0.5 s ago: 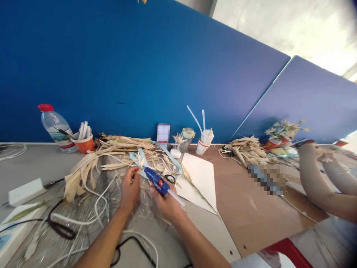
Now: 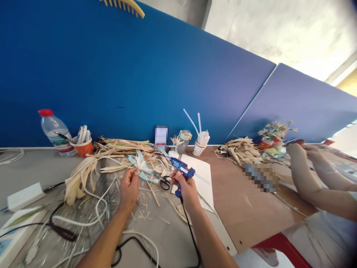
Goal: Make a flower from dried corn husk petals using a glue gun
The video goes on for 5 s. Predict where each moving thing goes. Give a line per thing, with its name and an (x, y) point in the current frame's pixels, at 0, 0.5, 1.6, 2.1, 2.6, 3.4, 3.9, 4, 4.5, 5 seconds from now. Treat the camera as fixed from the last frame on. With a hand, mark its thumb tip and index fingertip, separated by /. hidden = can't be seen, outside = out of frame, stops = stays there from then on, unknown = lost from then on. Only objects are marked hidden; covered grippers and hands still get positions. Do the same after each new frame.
blue hot glue gun: (182, 169) (207, 176) (200, 176) stops
corn husk flower: (140, 165) (139, 165) (139, 167) (145, 173) (150, 176) (154, 180) (145, 172) (145, 172) (150, 177) (154, 180)
left hand: (138, 172)/(138, 169) (137, 171)/(136, 169) (141, 172)/(140, 174) (146, 175)/(145, 175) (152, 178)/(151, 178) (155, 181)/(154, 180) (147, 176)/(145, 177) (147, 175)/(145, 177) (153, 179)/(152, 177) (156, 182)/(155, 181)
right hand: (177, 171)/(173, 174) (209, 169)/(202, 174) (200, 180)/(202, 189) (155, 173)/(151, 175) (156, 175)/(154, 178) (159, 173)/(160, 178) (160, 174)/(158, 175) (156, 177)/(155, 176) (168, 169)/(164, 168) (160, 179)/(156, 178)

